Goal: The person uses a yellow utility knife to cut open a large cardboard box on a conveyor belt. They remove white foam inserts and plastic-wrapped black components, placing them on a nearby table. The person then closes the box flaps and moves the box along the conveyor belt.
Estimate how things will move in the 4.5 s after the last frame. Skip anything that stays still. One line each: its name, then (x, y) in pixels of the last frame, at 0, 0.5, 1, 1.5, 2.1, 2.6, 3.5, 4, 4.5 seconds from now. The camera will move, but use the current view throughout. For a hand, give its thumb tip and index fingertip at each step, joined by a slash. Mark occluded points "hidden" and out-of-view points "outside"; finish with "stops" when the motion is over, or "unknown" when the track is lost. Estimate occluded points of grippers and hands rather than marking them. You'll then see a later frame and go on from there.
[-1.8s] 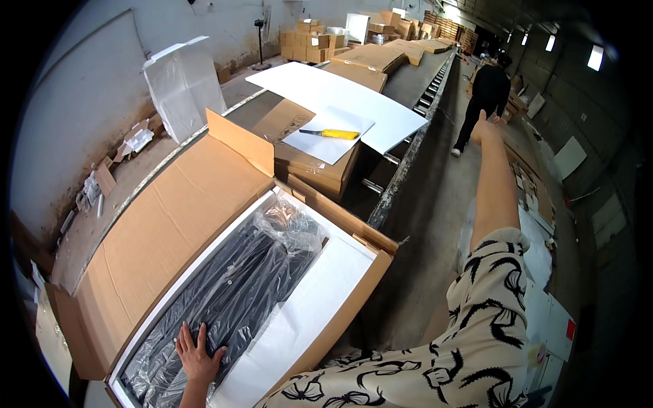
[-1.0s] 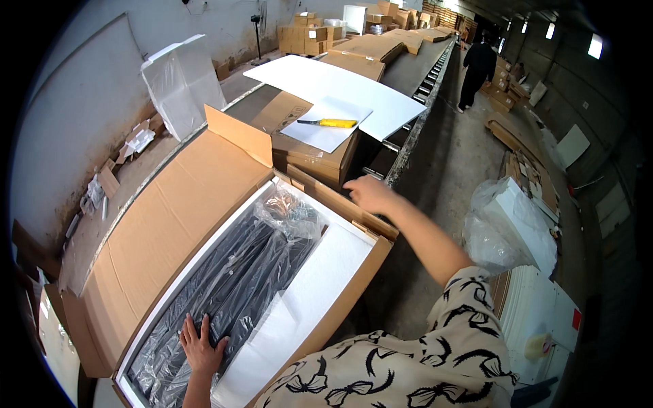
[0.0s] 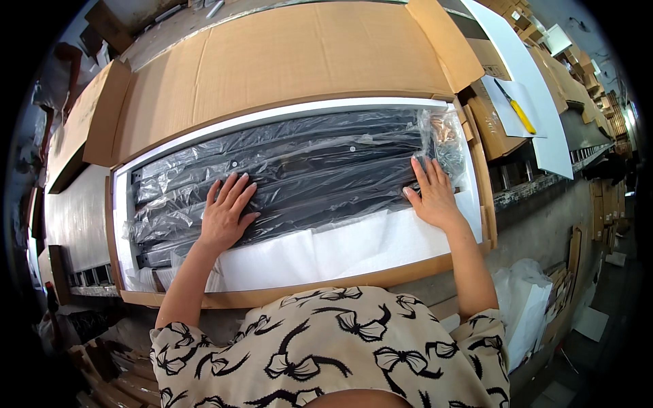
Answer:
plastic-wrapped black bar: (286, 158) (286, 158) (286, 158) (286, 158) (286, 158) (286, 158) (268, 160) (257, 163) (280, 172)
left hand: (254, 214)/(253, 184) (260, 205)/(256, 171) (260, 199)/(255, 160) (247, 168)/(230, 144) (251, 168)/(234, 143) (237, 173)/(232, 158) (256, 172)/(246, 169) (261, 179)/(250, 171) (279, 193)/(279, 166)
right hand: (407, 188)/(413, 158) (373, 152)/(375, 130) (384, 154)/(388, 137) (355, 152)/(360, 127) (386, 155)/(392, 131) (396, 160)/(401, 137) (393, 143)/(396, 138) (392, 154)/(384, 141) (398, 163)/(404, 141)

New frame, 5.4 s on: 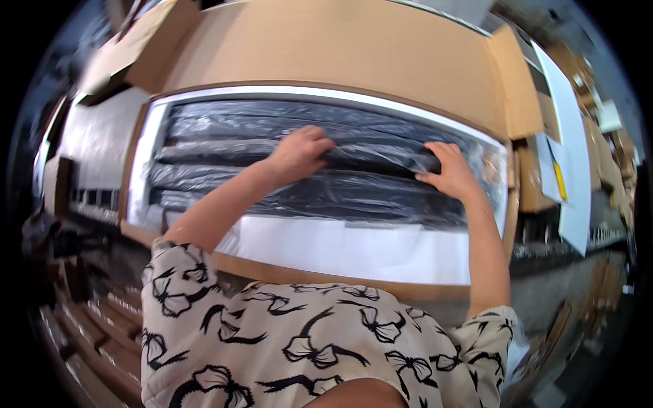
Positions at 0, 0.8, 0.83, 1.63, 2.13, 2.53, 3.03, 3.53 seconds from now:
plastic-wrapped black bar: (311, 155) (299, 143) (300, 143) (315, 128) stops
plastic-wrapped black bar: (306, 186) (306, 186) (306, 186) (294, 179) (303, 162) (302, 167) (316, 153) (328, 162)
left hand: (323, 163)/(331, 147) (310, 173)/(308, 140) (308, 172)/(307, 142) (287, 191)/(284, 163) (284, 170)/(279, 145) (287, 173)/(281, 150) (285, 156)/(284, 135) (279, 136)/(270, 108)
right hand: (424, 178)/(430, 145) (419, 193)/(424, 161) (419, 192)/(424, 160) (421, 169)/(431, 144) (414, 189)/(422, 167) (417, 183)/(419, 171) (418, 178)/(419, 170) (407, 158)/(423, 137)

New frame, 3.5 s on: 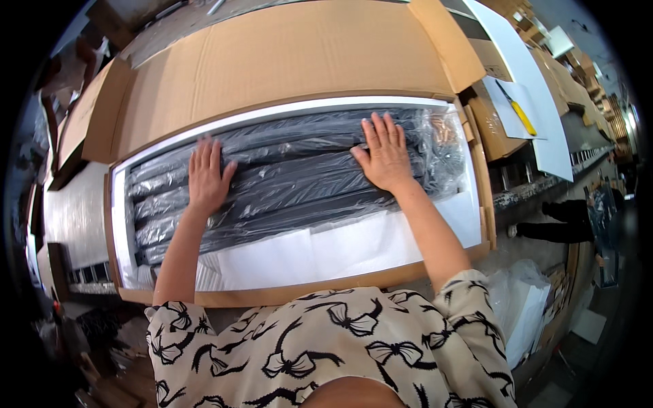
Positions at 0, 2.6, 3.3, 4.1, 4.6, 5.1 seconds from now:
black frame in clear plastic bag: (604, 233) (230, 53) (265, 179) (277, 173) (264, 168) (247, 176)
left hand: (233, 166)/(217, 142) (170, 172)/(138, 152) (205, 247)/(190, 229) (200, 252)/(191, 228) (212, 247)/(204, 225) (161, 232)/(145, 226)
right hand: (358, 149)/(367, 123) (602, 76)/(580, 65) (368, 187)/(356, 188) (432, 169)/(438, 170) (448, 169)/(453, 167) (397, 120)/(400, 102)

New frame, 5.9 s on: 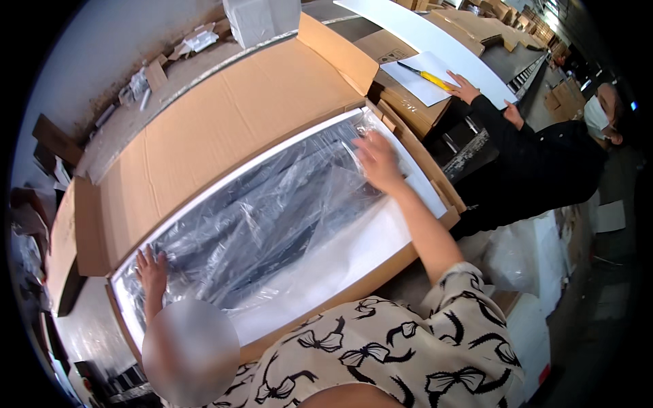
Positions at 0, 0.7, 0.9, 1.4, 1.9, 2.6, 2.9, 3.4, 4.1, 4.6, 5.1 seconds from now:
yellow utility knife: (431, 79) (431, 79) (431, 79) (437, 120) (376, 224) (464, 274) (486, 317) (485, 133) (371, 61) stops
white paper sheet: (422, 79) (422, 79) (417, 85) (412, 121) (306, 217) (293, 220) (354, 237) hidden hidden hidden hidden
large white foam sheet: (439, 43) (439, 43) (439, 43) (439, 43) (439, 43) (439, 43) (439, 43) (298, 213) (256, 234) (234, 231) (235, 246)
black frame in clear plastic bag: (265, 209) (258, 228) (258, 228) (258, 228) (258, 228) (258, 228) (258, 228) hidden hidden hidden hidden
left hand: (160, 256)/(147, 247) (281, 299)/(260, 269) (283, 293)/(259, 264) (319, 248)/(312, 229) (288, 290)/(282, 275) (251, 283)/(258, 273) (331, 278)/(352, 259) (291, 310)/(304, 277) (288, 312)/(298, 277) (303, 313)/(299, 308) (310, 331)/(290, 333)
right hand: (359, 155)/(357, 143) (414, 111)/(423, 93) (416, 107)/(424, 92) (428, 144)/(426, 132) (357, 265)/(352, 259) (469, 292)/(474, 283) (480, 322)/(483, 323) (507, 152)/(508, 143) (415, 136)/(409, 130) (415, 143)/(415, 134) (416, 152)/(416, 140)

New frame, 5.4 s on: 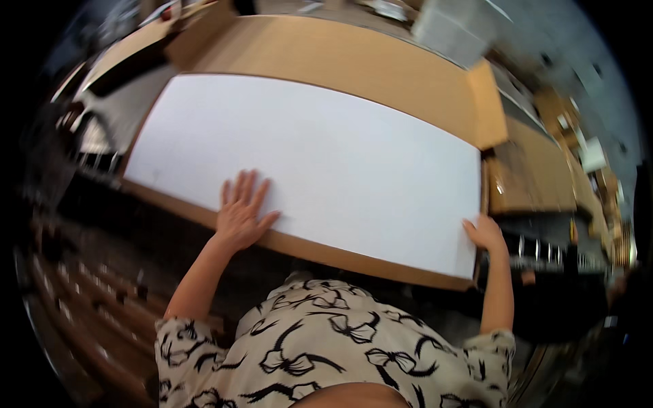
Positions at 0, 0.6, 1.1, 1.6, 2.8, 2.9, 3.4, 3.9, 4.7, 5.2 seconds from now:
large cardboard box: (316, 138) (316, 138) (328, 154) (320, 155) (345, 175) (349, 175) (375, 183) (361, 183) (374, 183) (391, 190)
large white foam sheet: (311, 163) (331, 169) (328, 173) (328, 173) hidden hidden hidden hidden hidden hidden
left hand: (274, 213)/(264, 178) (268, 221)/(260, 189) (255, 214)/(252, 186) (270, 207)/(264, 184) (287, 257)/(297, 231) (291, 261)/(300, 237) (391, 288)/(412, 266) (418, 291)/(446, 274) (421, 294)/(445, 278) (430, 290)/(448, 265)
right hand: (464, 223)/(472, 220) (444, 195)/(454, 183) (486, 118)/(491, 125) (482, 201)/(484, 191) (461, 256)/(476, 248) (460, 256)/(475, 248) (439, 316)/(443, 310) (338, 384)/(337, 384) (388, 366)/(389, 363) (443, 356)/(441, 354)

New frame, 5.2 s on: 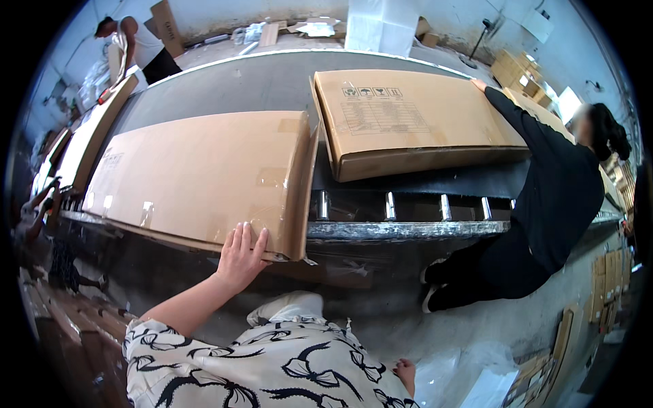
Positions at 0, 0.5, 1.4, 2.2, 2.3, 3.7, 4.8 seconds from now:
large cardboard box: (199, 173) (200, 177) (235, 145) stops
large cardboard box: (423, 117) (423, 117) (446, 131) (433, 127) (435, 126) (437, 130) (444, 142)
left hand: (263, 263)/(263, 231) (261, 266)/(259, 233) (312, 144)/(303, 134) (318, 141)/(306, 127) (318, 142)/(307, 129) (403, 63)/(404, 71) (393, 71)/(388, 77)
right hand: (399, 362)/(399, 360) (409, 336)/(410, 333) (461, 233)/(460, 227) (469, 224)/(466, 220) (469, 222)/(466, 218) (508, 119)/(507, 113) (485, 134)/(483, 135)

